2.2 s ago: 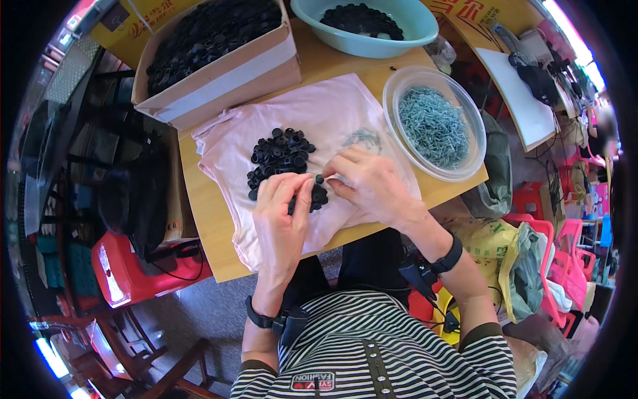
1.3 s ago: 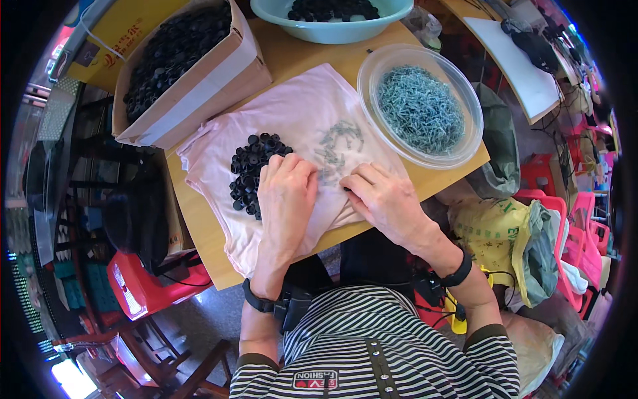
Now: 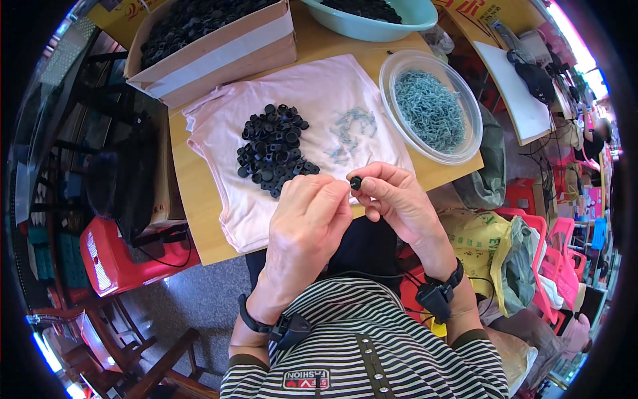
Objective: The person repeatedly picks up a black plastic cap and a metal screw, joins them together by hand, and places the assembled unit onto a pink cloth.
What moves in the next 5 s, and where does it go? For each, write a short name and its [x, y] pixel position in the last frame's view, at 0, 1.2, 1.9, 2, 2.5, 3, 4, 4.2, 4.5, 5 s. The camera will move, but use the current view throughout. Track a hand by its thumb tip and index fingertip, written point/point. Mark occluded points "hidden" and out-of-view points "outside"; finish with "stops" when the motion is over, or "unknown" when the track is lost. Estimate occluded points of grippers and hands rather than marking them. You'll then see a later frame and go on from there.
black plastic cap insert: [356, 183] [328, 198] [333, 197] [339, 198] [398, 191] [407, 194] [362, 207] [356, 206] [351, 206] [361, 202]
round black plastic cap: hidden hidden [245, 184] [262, 192] [346, 211] [353, 206] [333, 205] [340, 206] [345, 205] [356, 204]
small metal screw: hidden [318, 201] [329, 200] [334, 201] [394, 195] [404, 198] [351, 206] hidden hidden hidden
left hand: [342, 199]/[346, 188] [308, 211]/[309, 196] [248, 193]/[225, 171] [266, 205]/[240, 176] [340, 225]/[341, 203] [349, 223]/[343, 192] [326, 218]/[327, 191] [335, 221]/[329, 192] [342, 221]/[336, 193] [352, 222]/[349, 200]
right hand: [370, 180]/[353, 175] [336, 205]/[330, 190] [339, 205]/[333, 189] [347, 206]/[339, 188] [412, 191]/[390, 177] [421, 197]/[400, 181] [371, 216]/[371, 191] [366, 216]/[369, 195] [367, 218]/[365, 196] [371, 208]/[365, 189]

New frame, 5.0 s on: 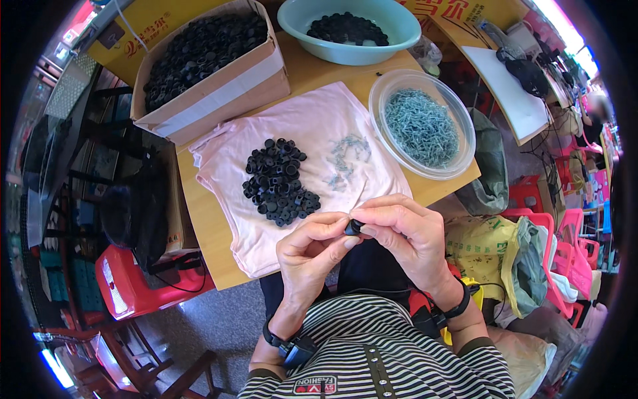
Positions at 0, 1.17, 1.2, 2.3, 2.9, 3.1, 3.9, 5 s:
small black plastic cap: hidden hidden hidden hidden [317, 203] [319, 203] [339, 201] [339, 201]
left hand: [351, 245]/[346, 226] [347, 233]/[339, 220] [347, 232]/[338, 220] [255, 210]/[256, 202] [282, 224]/[280, 214] [288, 222]/[287, 213] [330, 188]/[327, 182] [323, 182]/[321, 172]
right hand: [366, 232]/[359, 215] [356, 226]/[349, 205] [355, 225]/[348, 204] [334, 156]/[332, 151] [325, 212]/[324, 198] [327, 212]/[328, 199] [348, 224]/[351, 217] [334, 179]/[340, 179]

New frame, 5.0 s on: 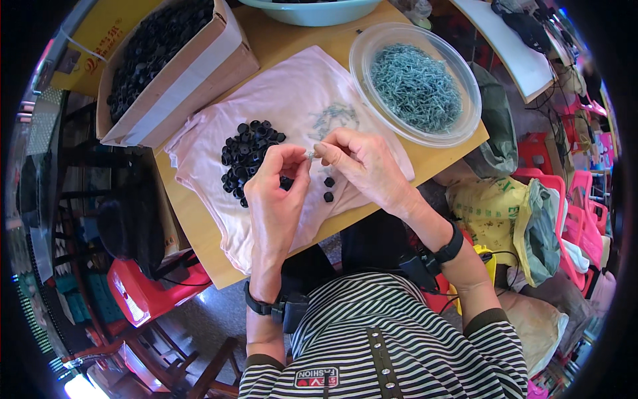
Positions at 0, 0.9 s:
right hand: [318, 158]/[327, 156] [325, 160]/[322, 140]

